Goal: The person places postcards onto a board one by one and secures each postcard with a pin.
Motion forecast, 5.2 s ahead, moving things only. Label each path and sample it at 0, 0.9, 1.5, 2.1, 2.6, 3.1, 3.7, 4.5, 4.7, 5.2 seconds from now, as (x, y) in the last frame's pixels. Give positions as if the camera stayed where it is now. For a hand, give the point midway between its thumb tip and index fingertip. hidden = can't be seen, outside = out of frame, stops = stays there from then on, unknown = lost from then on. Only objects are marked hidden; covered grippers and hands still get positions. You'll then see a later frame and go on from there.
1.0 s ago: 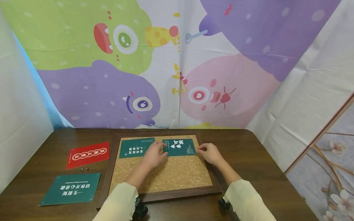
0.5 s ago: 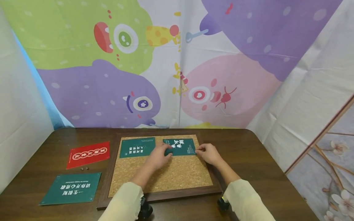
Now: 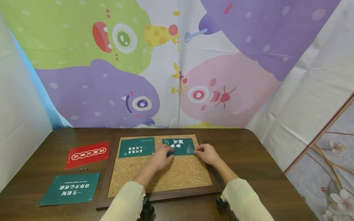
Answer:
left hand: (173, 151) (173, 153) (173, 154) (173, 154) (173, 154) (173, 154) (173, 154) (168, 151) (165, 149) (152, 146)
right hand: (192, 150) (192, 151) (193, 152) (193, 150) (193, 150) (194, 150) (198, 147) stops

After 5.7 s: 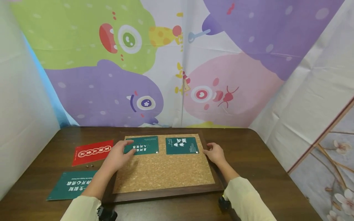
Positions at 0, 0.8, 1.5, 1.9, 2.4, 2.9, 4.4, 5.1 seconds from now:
left hand: (135, 143) (102, 147) (80, 152) (78, 154) (79, 157) stops

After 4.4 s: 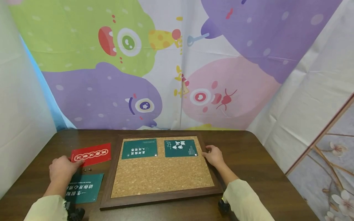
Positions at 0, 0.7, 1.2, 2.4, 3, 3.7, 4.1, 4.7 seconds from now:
red postcard: (91, 155) (90, 156) hidden (89, 150) (94, 152) (101, 154) (105, 155) (111, 157)

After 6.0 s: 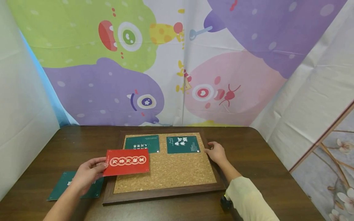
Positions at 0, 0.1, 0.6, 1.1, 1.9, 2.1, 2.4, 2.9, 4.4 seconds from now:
red postcard: (127, 161) (128, 162) (134, 164) (138, 167) (142, 169) stops
left hand: (109, 159) (110, 159) (115, 161) (120, 162) (125, 165) (126, 165) (126, 165) (124, 167) (126, 169)

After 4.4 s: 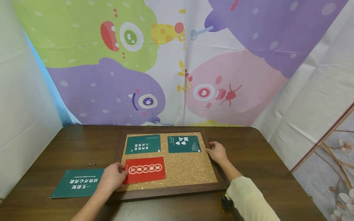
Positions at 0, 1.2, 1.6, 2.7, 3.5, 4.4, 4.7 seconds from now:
small metal pin: (90, 165) (90, 165) hidden hidden hidden (98, 161) (100, 160)
left hand: (127, 168) (118, 164) (103, 162) (95, 161) (95, 161) (97, 160) (100, 160)

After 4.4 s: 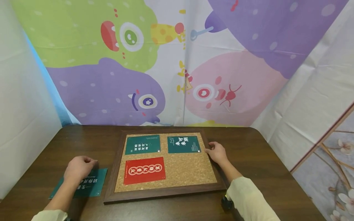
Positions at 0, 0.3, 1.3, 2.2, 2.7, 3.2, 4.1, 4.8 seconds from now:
small metal pin: (97, 161) (100, 160) (96, 165) (96, 163) (102, 161) (108, 162) (117, 162) (122, 162)
left hand: (96, 160) (99, 160) (95, 164) (95, 162) (102, 161) (108, 161) (116, 161) (123, 162)
right hand: (204, 145) (204, 145) (204, 146) (203, 143) (198, 143) (192, 144) (180, 147) (169, 151)

